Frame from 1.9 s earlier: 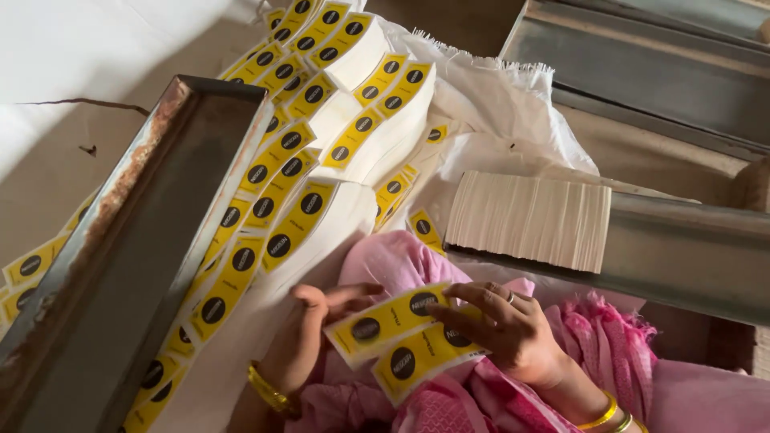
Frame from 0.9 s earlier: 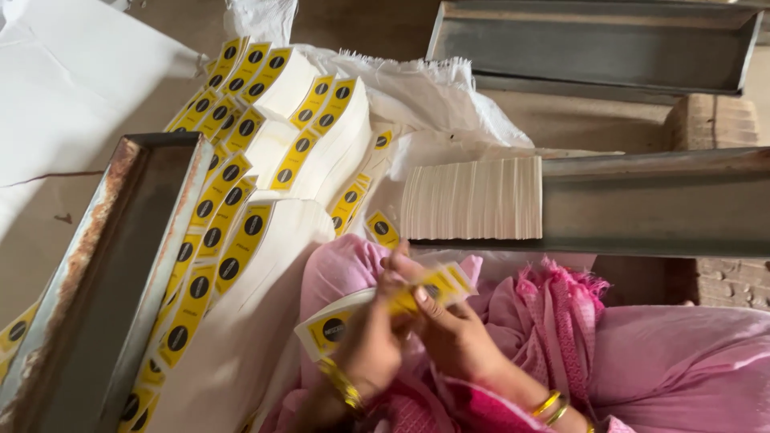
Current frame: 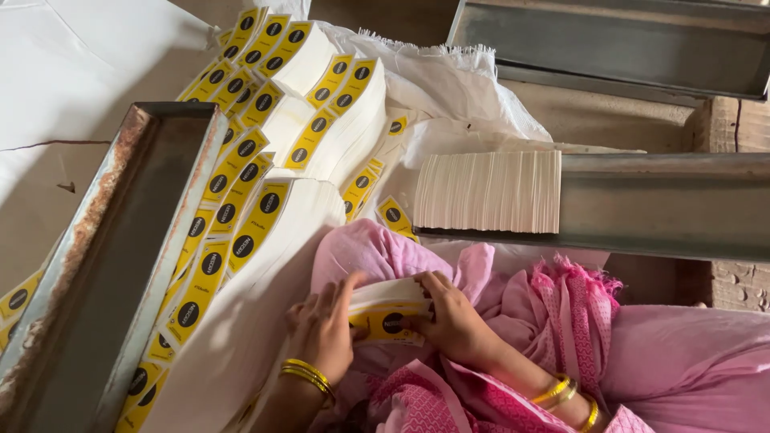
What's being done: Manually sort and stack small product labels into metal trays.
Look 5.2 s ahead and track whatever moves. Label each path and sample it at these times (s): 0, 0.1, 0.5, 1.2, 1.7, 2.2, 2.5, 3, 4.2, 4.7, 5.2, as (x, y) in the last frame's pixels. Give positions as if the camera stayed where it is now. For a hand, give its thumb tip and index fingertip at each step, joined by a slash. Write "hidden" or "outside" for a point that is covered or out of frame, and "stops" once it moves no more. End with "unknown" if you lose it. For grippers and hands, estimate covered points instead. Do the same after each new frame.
thick stack of yellow labels: (390, 310) (387, 317) (348, 305) (339, 306) (517, 264) (562, 216) (539, 215) (530, 207) (533, 183) (534, 196) (541, 202)
single yellow label: (395, 218) (395, 218) (395, 218) (395, 218) (396, 229) (397, 237) (453, 217) (482, 234) hidden hidden hidden
left hand: (350, 325)/(359, 277) (346, 334)/(356, 287) (343, 317)/(348, 285) (348, 312)/(339, 291) (427, 229)/(449, 211) (385, 213)/(387, 211) (435, 189)/(450, 190) (476, 189)/(481, 190) (444, 152)/(452, 121) (378, 178)/(382, 166) (381, 171)/(383, 173)
right hand: (402, 325)/(411, 276) (395, 335)/(403, 270) (388, 310)/(368, 275) (390, 308)/(378, 284) (494, 275)/(478, 258) (517, 224)/(512, 203) (512, 213)/(489, 211) (518, 203)/(480, 209) (501, 211)/(482, 193) (500, 222)/(494, 200) (497, 223)/(494, 202)

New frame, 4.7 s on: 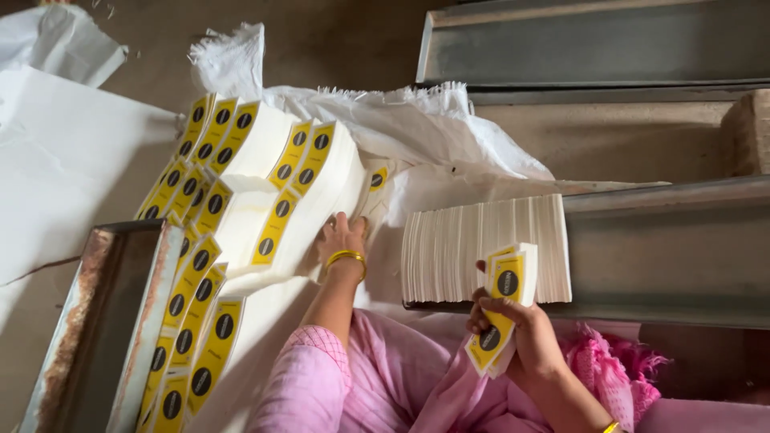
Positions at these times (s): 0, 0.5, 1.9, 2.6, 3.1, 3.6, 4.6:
thick stack of yellow labels: (503, 309) (500, 309) (448, 379) outside outside (437, 424) outside
small bunch of loose yellow labels: (345, 262) (345, 262) (370, 415) outside outside outside outside
left hand: (354, 239)/(357, 223) (356, 231)/(360, 230) outside/(320, 409) outside (427, 397)/(432, 370) outside/(333, 391) outside/(455, 402)
right hand: (484, 305)/(477, 266) (481, 307)/(478, 269) (427, 375)/(419, 375) outside/(413, 420) outside/(424, 431) outside/(408, 423) (463, 410)/(419, 423)

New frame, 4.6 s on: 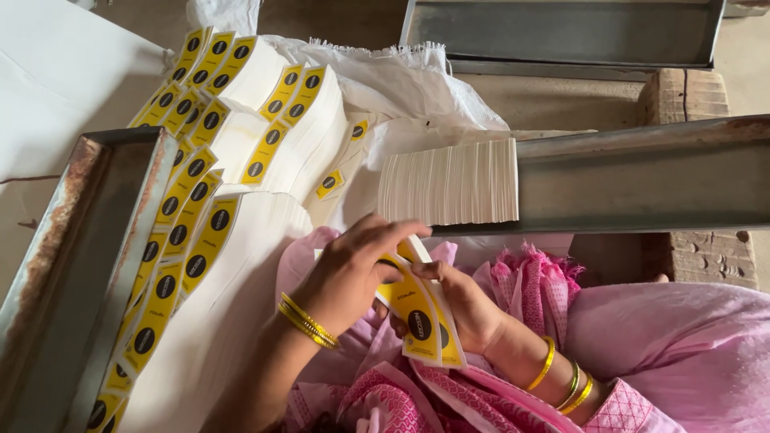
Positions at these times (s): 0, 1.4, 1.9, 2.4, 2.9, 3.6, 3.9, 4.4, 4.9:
thick stack of yellow labels: (425, 301) (425, 291) (420, 291) (425, 285) (422, 286) (432, 276) (439, 272) (433, 291) (418, 314)
small bunch of loose yellow labels: (403, 301) (404, 315) (382, 302) (374, 291) (367, 282) (372, 263) (375, 275) (380, 290) (410, 325)
left hand: (392, 273)/(419, 234) (394, 261)/(382, 258) (374, 259)/(364, 242) (340, 233)/(341, 235) (369, 280)/(351, 246) (364, 276)/(355, 270) (363, 288)/(361, 285) (379, 294)/(382, 290) (408, 296)/(405, 303)
right hand: (422, 266)/(385, 286) (443, 256)/(396, 253) (436, 260)/(394, 266) (408, 281)/(401, 270) (406, 286)/(399, 270) (410, 270)/(404, 257) (413, 270)/(414, 260) (414, 279)/(409, 280) (413, 274)/(389, 283)

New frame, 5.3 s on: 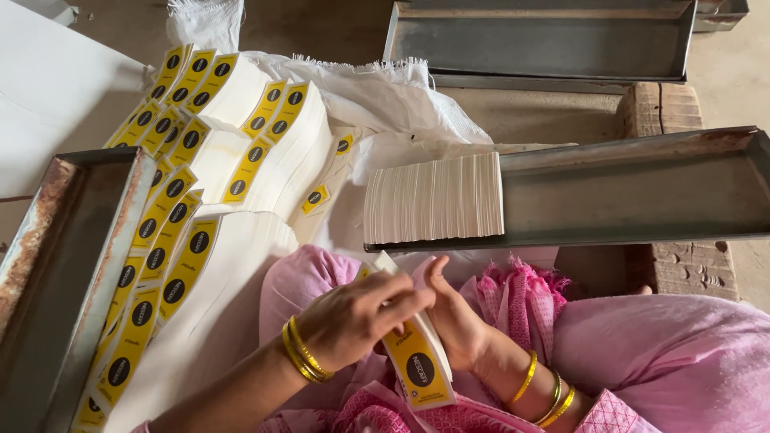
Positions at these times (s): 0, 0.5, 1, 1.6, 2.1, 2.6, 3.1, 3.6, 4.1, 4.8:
thick stack of yellow labels: (405, 333) (326, 335) (285, 335) (272, 323) (275, 320) (269, 322) (292, 322) (300, 321) (321, 316) (305, 326)
left hand: (399, 306)/(431, 293) (303, 355)/(291, 328) (266, 348)/(268, 316) (218, 366)/(245, 317) (269, 351)/(237, 334) (250, 344)/(239, 342) (263, 339)/(275, 312) (273, 336)/(276, 317) (300, 340)/(289, 288) (285, 337)/(284, 308)
right hand: (433, 266)/(379, 294) (360, 342)/(336, 317) (317, 321)/(297, 296) (303, 322)/(283, 295) (301, 325)/(286, 297) (291, 335)/(286, 303) (312, 324)/(298, 301) (313, 323)/(306, 301) (368, 262)/(319, 269) (312, 346)/(293, 292)

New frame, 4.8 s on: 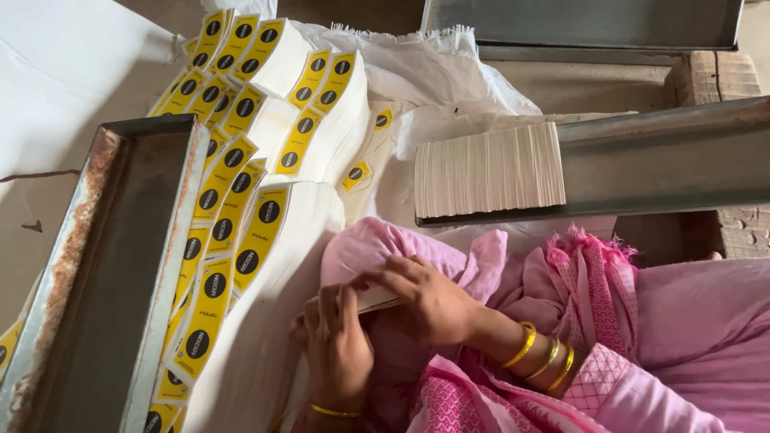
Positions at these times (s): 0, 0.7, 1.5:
thick stack of yellow labels: (378, 300) (359, 316) (344, 307)
left hand: (352, 312)/(352, 282) (325, 324)/(334, 299) (289, 348)/(302, 297)
right hand: (392, 317)/(371, 264) (384, 308)/(370, 281) (356, 321)/(361, 285)

